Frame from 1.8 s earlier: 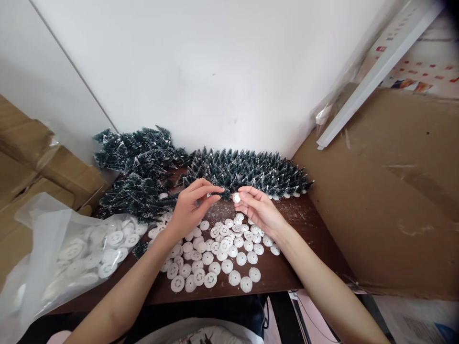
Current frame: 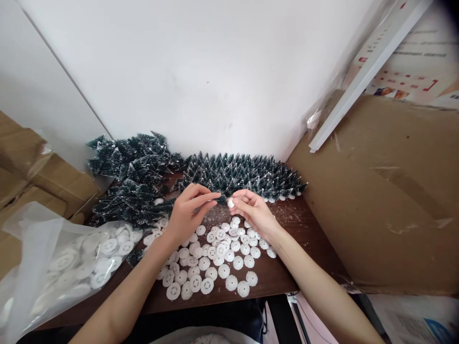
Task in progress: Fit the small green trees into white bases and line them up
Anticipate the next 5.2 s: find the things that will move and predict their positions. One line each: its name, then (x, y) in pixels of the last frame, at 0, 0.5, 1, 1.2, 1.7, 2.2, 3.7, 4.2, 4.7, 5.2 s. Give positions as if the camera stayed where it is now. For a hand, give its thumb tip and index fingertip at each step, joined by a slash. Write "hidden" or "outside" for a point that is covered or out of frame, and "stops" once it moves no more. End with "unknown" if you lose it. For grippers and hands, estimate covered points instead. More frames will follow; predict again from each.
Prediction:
small green tree: (220, 200) (219, 197) (227, 202) (233, 198) (305, 189) stops
round white base: (231, 203) (225, 209) (223, 214) (230, 210) hidden hidden hidden hidden hidden hidden
left hand: (214, 201)/(223, 196) (214, 199)/(217, 186) (219, 206)/(224, 207) (216, 204)/(224, 202) (214, 202)/(224, 198) (215, 203)/(225, 195) (187, 200)/(193, 193) (167, 211)/(176, 199) (164, 215)/(169, 205) (174, 221)/(181, 209)
right hand: (232, 200)/(233, 196) (223, 213)/(227, 195) (220, 222)/(220, 192) (229, 215)/(228, 189) (303, 197)/(307, 182) (306, 199)/(308, 182) (293, 210)/(289, 208) (248, 226)/(245, 221) (254, 227)/(247, 227) (248, 226)/(243, 223)

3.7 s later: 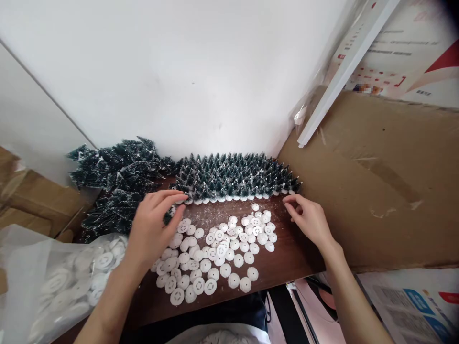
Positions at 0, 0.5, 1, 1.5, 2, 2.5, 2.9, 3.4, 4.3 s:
small green tree: hidden (165, 216) (160, 218) (163, 223) (171, 214) (174, 212) (180, 214) (183, 219) (187, 220)
round white base: hidden (244, 223) (244, 223) (241, 223) (193, 215) (195, 225) (191, 237) (201, 215) (200, 216)
left hand: (183, 206)/(188, 199) (163, 219)/(171, 206) (160, 223)/(165, 212) (171, 228)/(177, 215) (180, 217)/(178, 206) (180, 217)/(177, 204) (185, 218)/(181, 207) (191, 222)/(191, 212) (190, 223)/(198, 213)
right hand: (287, 205)/(283, 203) (246, 224)/(242, 220) (252, 225)/(245, 226) (246, 225)/(240, 222) (195, 221)/(192, 214) (194, 230)/(192, 224) (192, 245)/(187, 233) (204, 221)/(200, 212) (202, 222)/(198, 214)

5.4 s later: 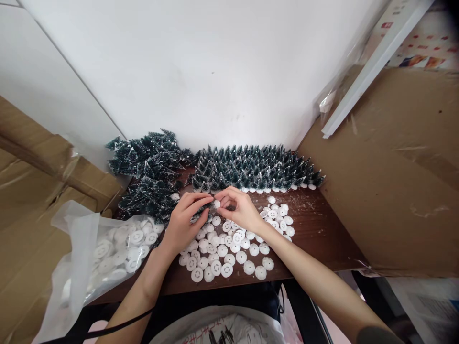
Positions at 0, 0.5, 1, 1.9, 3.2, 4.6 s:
small green tree: (205, 205) (206, 203) (213, 201) (225, 194) (211, 202) (214, 203)
left hand: (207, 208)/(216, 200) (207, 208)/(206, 184) (210, 209)/(192, 180) (210, 218)/(206, 211) (198, 221)/(198, 217) (198, 222)/(197, 216)
right hand: (218, 209)/(215, 201) (215, 209)/(212, 197) (214, 214)/(207, 193) (225, 207)/(221, 187) (217, 209)/(210, 197) (218, 202)/(221, 197)

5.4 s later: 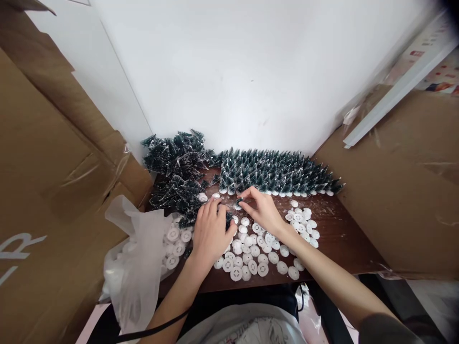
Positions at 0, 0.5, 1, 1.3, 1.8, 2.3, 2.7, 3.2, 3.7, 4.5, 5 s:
small green tree: (239, 201) (228, 196) (223, 191) stops
round white base: (237, 206) (225, 201) (223, 198) stops
small green tree: hidden hidden hidden hidden (219, 213) (222, 216) (220, 216) (226, 206) (227, 210) (229, 213) (230, 212)
round white base: hidden hidden hidden hidden hidden (235, 219) (235, 221) (240, 205) (240, 208) stops
left hand: (229, 219)/(228, 211) (229, 219)/(228, 211) (229, 218)/(227, 212) (230, 219)/(228, 214) (229, 216)/(231, 215) (230, 212)/(232, 214) (226, 210)/(229, 212) (230, 212)/(235, 205) (230, 213)/(236, 207) (231, 214)/(241, 208) (231, 214)/(241, 208)
right hand: (241, 202)/(241, 200) (231, 199)/(229, 196) (229, 193)/(223, 189) (232, 190)/(225, 186) (236, 221)/(233, 216) (238, 224)/(235, 218) (240, 222)/(238, 227) (241, 208)/(243, 203) (241, 209)/(242, 204) stops

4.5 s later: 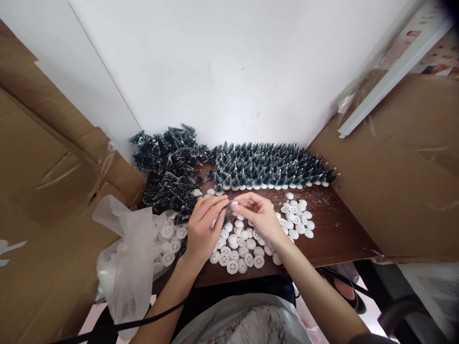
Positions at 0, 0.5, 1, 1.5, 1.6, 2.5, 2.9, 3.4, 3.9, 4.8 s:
small green tree: (222, 208) (223, 208) (224, 208) (224, 208) (224, 208) (222, 208) (223, 211) (233, 190) (233, 197) (232, 188)
round white base: (235, 205) (234, 206) (235, 206) (235, 207) (235, 207) (231, 213) (225, 222) (233, 199) (232, 203) (229, 195)
left hand: (224, 209)/(233, 203) (224, 209)/(233, 203) (226, 211)/(236, 204) (226, 210)/(236, 204) (226, 210)/(236, 204) (217, 209)/(218, 188) (222, 212)/(203, 191) (217, 207)/(195, 184) (217, 209)/(198, 186) (218, 208)/(202, 184)
right hand: (233, 208)/(235, 202) (233, 207)/(234, 202) (236, 205)/(235, 201) (237, 205)/(236, 201) (236, 206)/(235, 202) (228, 218)/(231, 201) (221, 230)/(219, 193) (228, 202)/(231, 183) (234, 204)/(231, 192) (233, 194)/(231, 183)

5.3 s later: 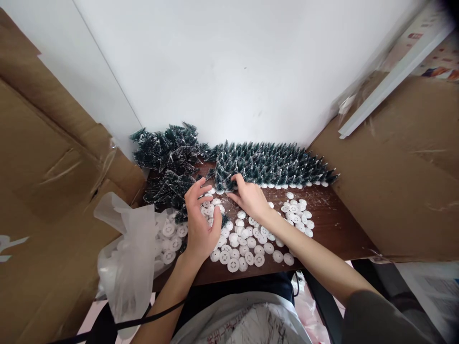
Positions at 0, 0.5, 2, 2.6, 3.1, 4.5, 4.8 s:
small green tree: (224, 220) (224, 220) (225, 220) (224, 219) (223, 216) (223, 213) (223, 210)
round white base: (242, 214) (242, 214) (241, 214) (240, 214) (246, 204) stops
left hand: (219, 206)/(204, 182) (219, 206)/(206, 182) (222, 225)/(228, 218) (222, 220)/(229, 212) (221, 218)/(230, 208) (221, 214)/(230, 205) (220, 214)/(229, 204)
right hand: (229, 194)/(232, 181) (230, 185)/(229, 186) (243, 214)/(242, 211) (246, 215)/(241, 214) (250, 208)/(247, 205) (244, 210)/(241, 210) (246, 208)/(242, 208)

